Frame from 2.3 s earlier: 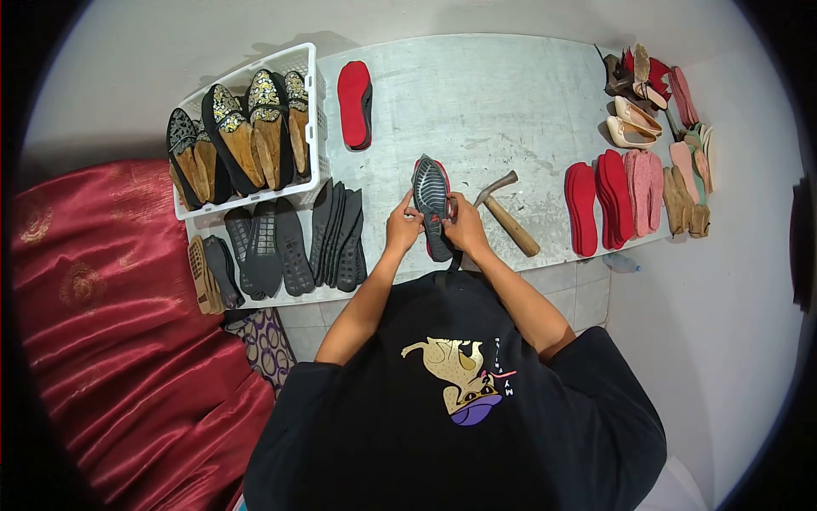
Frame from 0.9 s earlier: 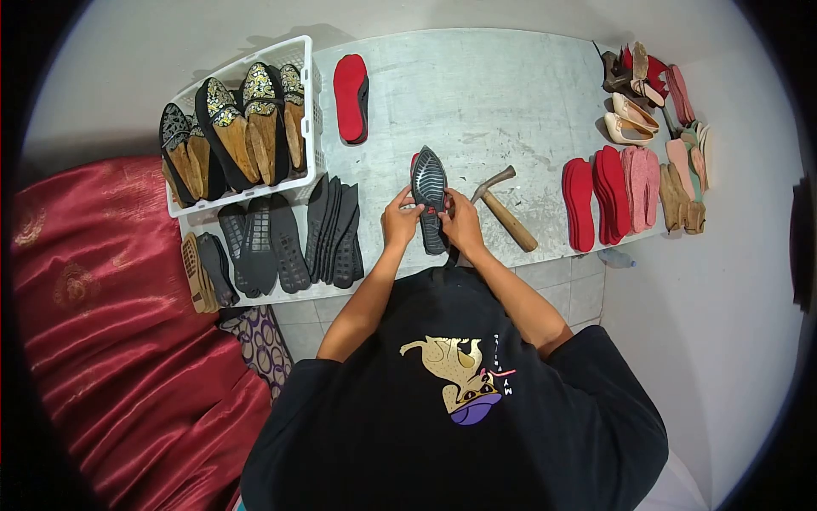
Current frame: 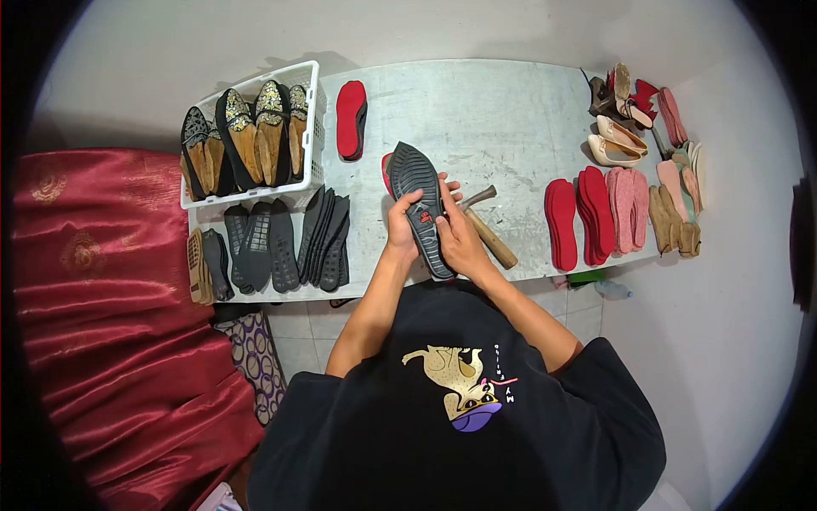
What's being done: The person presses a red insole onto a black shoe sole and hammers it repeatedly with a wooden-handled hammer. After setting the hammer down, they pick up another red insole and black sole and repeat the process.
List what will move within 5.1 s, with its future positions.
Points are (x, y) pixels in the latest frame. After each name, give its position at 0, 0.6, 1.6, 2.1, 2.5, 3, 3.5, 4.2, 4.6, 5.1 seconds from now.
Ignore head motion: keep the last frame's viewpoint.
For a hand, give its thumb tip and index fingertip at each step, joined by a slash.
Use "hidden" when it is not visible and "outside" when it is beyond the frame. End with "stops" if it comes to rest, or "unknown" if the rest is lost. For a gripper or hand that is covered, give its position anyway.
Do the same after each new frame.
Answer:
black shoe sole with red insole: (420, 208) (469, 227) (388, 223) (363, 189) (385, 180) (411, 209) (436, 220) (427, 217) (429, 215) (436, 216)
wooden-handled hammer: (484, 229) (484, 229) (482, 217) (456, 290) (469, 297) (500, 280) (507, 240) (514, 213) (522, 190) (514, 168)
left hand: (417, 190)/(443, 176) (408, 192)/(469, 182) (390, 206)/(398, 192) (367, 192)/(383, 161) (387, 194)/(404, 161) (406, 188)/(438, 191) (380, 185)/(475, 198) (377, 191)/(466, 193) (400, 221)/(465, 205) (415, 236)/(473, 208)
right hand: (441, 220)/(445, 179) (494, 234)/(485, 202) (479, 235)/(481, 223) (433, 300)/(442, 293) (448, 301)/(457, 296) (471, 291)/(477, 283) (485, 253)/(467, 236) (512, 223)/(492, 237) (515, 194)/(498, 210) (518, 166)/(504, 190)

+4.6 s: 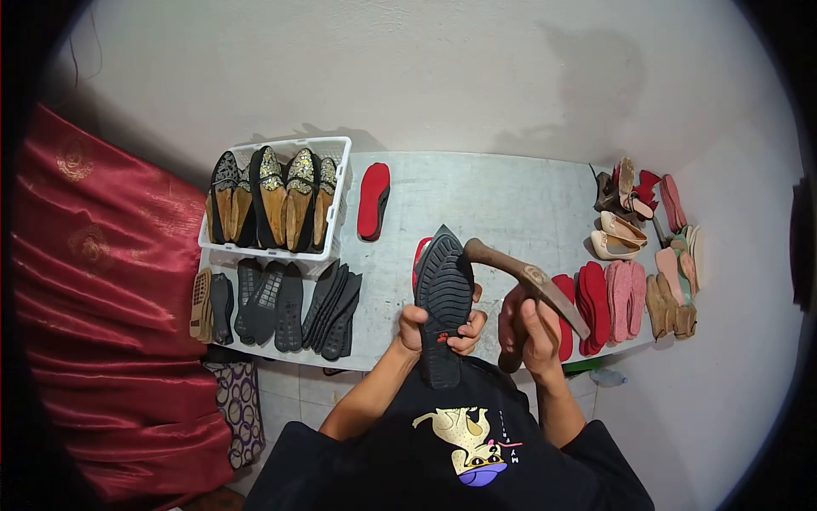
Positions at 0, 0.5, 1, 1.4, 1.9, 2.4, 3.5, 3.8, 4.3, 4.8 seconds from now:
black shoe sole with red insole: (443, 308) (448, 310) (448, 311) (455, 316) (478, 319) (501, 329) (472, 331) (434, 333) (402, 340) (421, 305)
wooden-handled hammer: (526, 294) (521, 275) (526, 286) (529, 301) (547, 280) (558, 313) (510, 360) (470, 368) (424, 395) (448, 398)
left hand: (418, 311)/(474, 301) (428, 325)/(482, 305) (426, 331)/(484, 303) (433, 335)/(491, 307) (459, 336)/(512, 316) (490, 343)/(530, 318) (460, 343)/(493, 341) (411, 344)/(467, 329) (386, 319)/(442, 338) (397, 278)/(456, 288)
right hand: (520, 297)/(503, 309) (525, 274)/(511, 292) (518, 286)/(503, 309) (529, 317)/(506, 318) (546, 282)/(529, 306) (547, 323)/(534, 331) (490, 368)/(487, 361) (451, 377)/(444, 370) (404, 400)/(407, 382) (428, 405)/(442, 403)

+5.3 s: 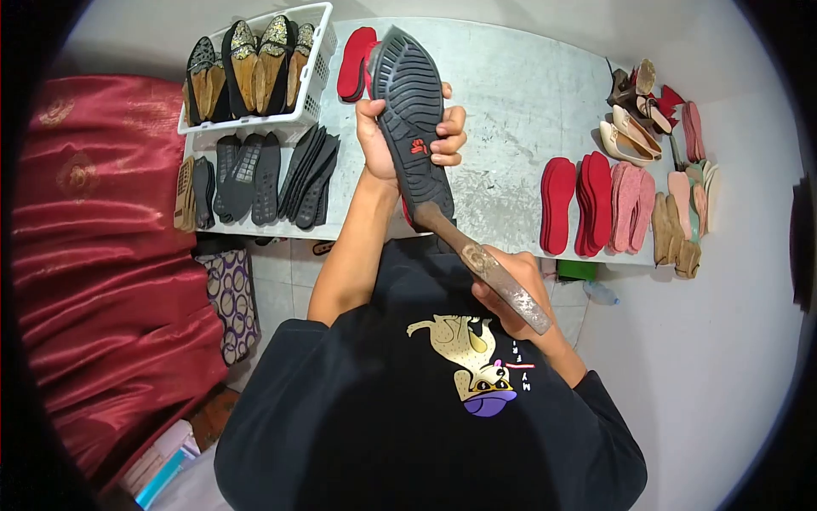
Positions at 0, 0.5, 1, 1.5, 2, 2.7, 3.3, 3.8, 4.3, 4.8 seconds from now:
black shoe sole with red insole: (414, 128) (429, 155) (402, 166) (363, 171) (346, 164) (387, 159) (407, 157) (426, 160) (433, 162) (430, 155)
wooden-handled hammer: (486, 267) (527, 266) (513, 273) (445, 279) (390, 257) (448, 233) (495, 197) (510, 163) (490, 178) (464, 200)
left hand: (369, 97)/(447, 96) (383, 137)/(449, 114) (359, 147)/(425, 119) (326, 145)/(392, 132) (315, 145)/(385, 144) (362, 133)/(434, 142) (376, 142)/(458, 146) (393, 151)/(473, 168) (404, 148)/(476, 154) (395, 99)/(471, 150)
right hand: (461, 284)/(475, 276) (513, 287)/(523, 279) (492, 285)/(499, 277) (415, 292)/(421, 280) (369, 273)/(376, 265) (422, 247)/(427, 236) (473, 204)/(465, 197) (505, 165)/(483, 193) (459, 178)/(459, 176) (436, 216)/(437, 191)

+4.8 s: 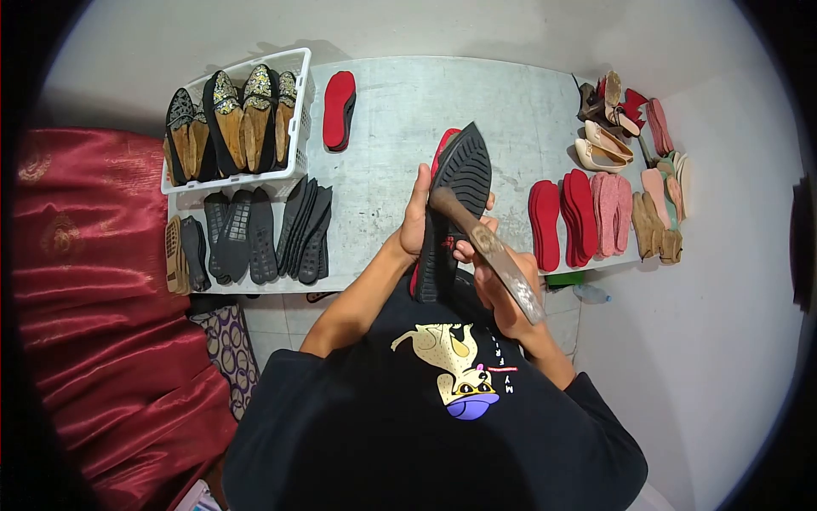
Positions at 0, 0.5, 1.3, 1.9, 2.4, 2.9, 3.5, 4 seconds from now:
black shoe sole with red insole: (451, 212) (436, 207) (434, 209) (434, 206) (432, 211) (461, 216) (534, 215) (558, 217)
wooden-handled hammer: (492, 253) (481, 284) (468, 308) (466, 324) (499, 309) (507, 303) (599, 243) (617, 202)
left hand: (411, 160)/(486, 203) (408, 165)/(468, 193) (408, 166)/(467, 191) (406, 167)/(465, 193) (404, 168)/(462, 193) (435, 184)/(491, 209) (516, 183)/(569, 210) (543, 186)/(582, 216)
right hand: (468, 270)/(466, 248) (462, 301)/(467, 290) (460, 317)/(473, 315) (467, 335)/(481, 325) (489, 324)/(497, 316) (502, 321)/(510, 306) (588, 254)/(585, 257) (614, 208)/(600, 224)

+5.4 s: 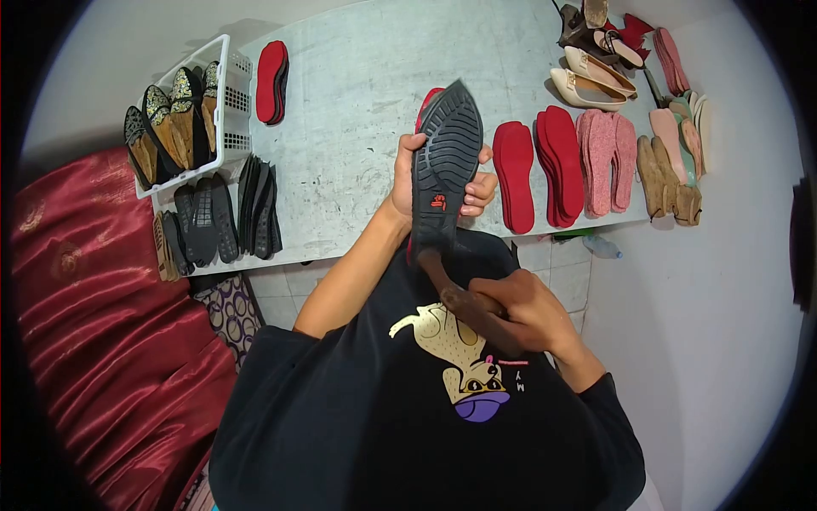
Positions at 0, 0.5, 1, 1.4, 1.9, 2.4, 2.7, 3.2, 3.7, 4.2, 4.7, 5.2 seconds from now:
black shoe sole with red insole: (442, 175) (439, 184) (464, 199) (456, 207) (456, 215) (464, 215) (459, 216) (475, 229) (471, 220) (447, 212) (420, 206) (304, 250)
wooden-handled hammer: (471, 305) (493, 298) (473, 292) (481, 296) (481, 301) (481, 266) (514, 269) (563, 202) (495, 237) (472, 301) (469, 292) (426, 170)
left hand: (414, 126)/(481, 156) (407, 141)/(475, 166) (433, 154)/(496, 185) (416, 154)/(486, 181) (418, 157)/(488, 183) (434, 164)/(499, 193) (424, 165)/(495, 187) (445, 178)/(515, 205) (413, 139)/(515, 195) (398, 137)/(484, 183) (373, 141)/(451, 166) (254, 226)/(309, 212)
right hand: (477, 315)/(482, 304) (495, 315)/(506, 308) (479, 316)/(488, 304) (486, 327)/(497, 320) (490, 327)/(507, 321) (475, 303)/(493, 297) (501, 300)/(505, 287) (564, 230)/(553, 255) (486, 285)/(491, 263) (467, 336)/(483, 332) (470, 324)/(478, 316) (416, 182)/(425, 175)

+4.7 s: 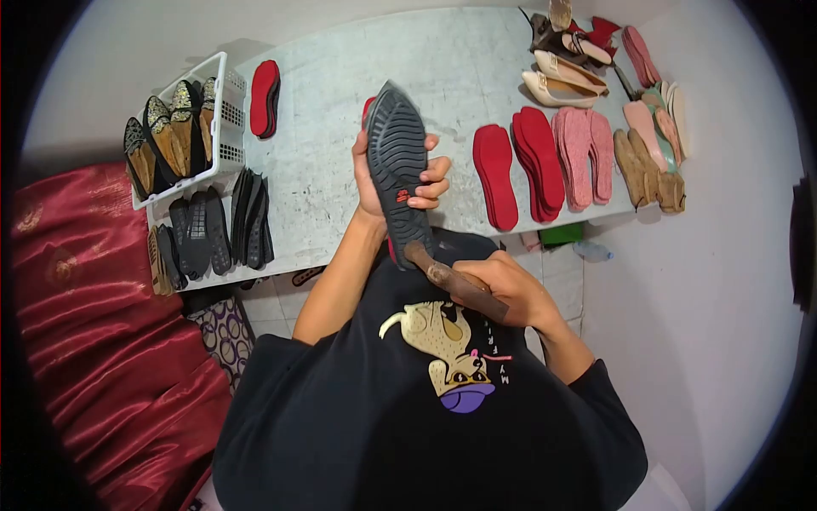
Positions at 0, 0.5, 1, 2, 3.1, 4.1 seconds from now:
black shoe sole with red insole: (398, 175) (293, 234) (208, 256) (179, 200) (246, 87) (233, 85)
wooden-handled hammer: (457, 281) (411, 176) (422, 196) stops
left hand: (356, 129)/(427, 146) (247, 217)/(299, 202) (198, 231)/(232, 223) (161, 164)/(185, 152) (251, 62)/(258, 56) (260, 87)/(251, 63)
right hand: (456, 295)/(464, 289) (400, 180)/(408, 175) (391, 202)/(397, 187) (232, 242)/(219, 210) (258, 123)/(269, 106) (270, 140)/(287, 121)

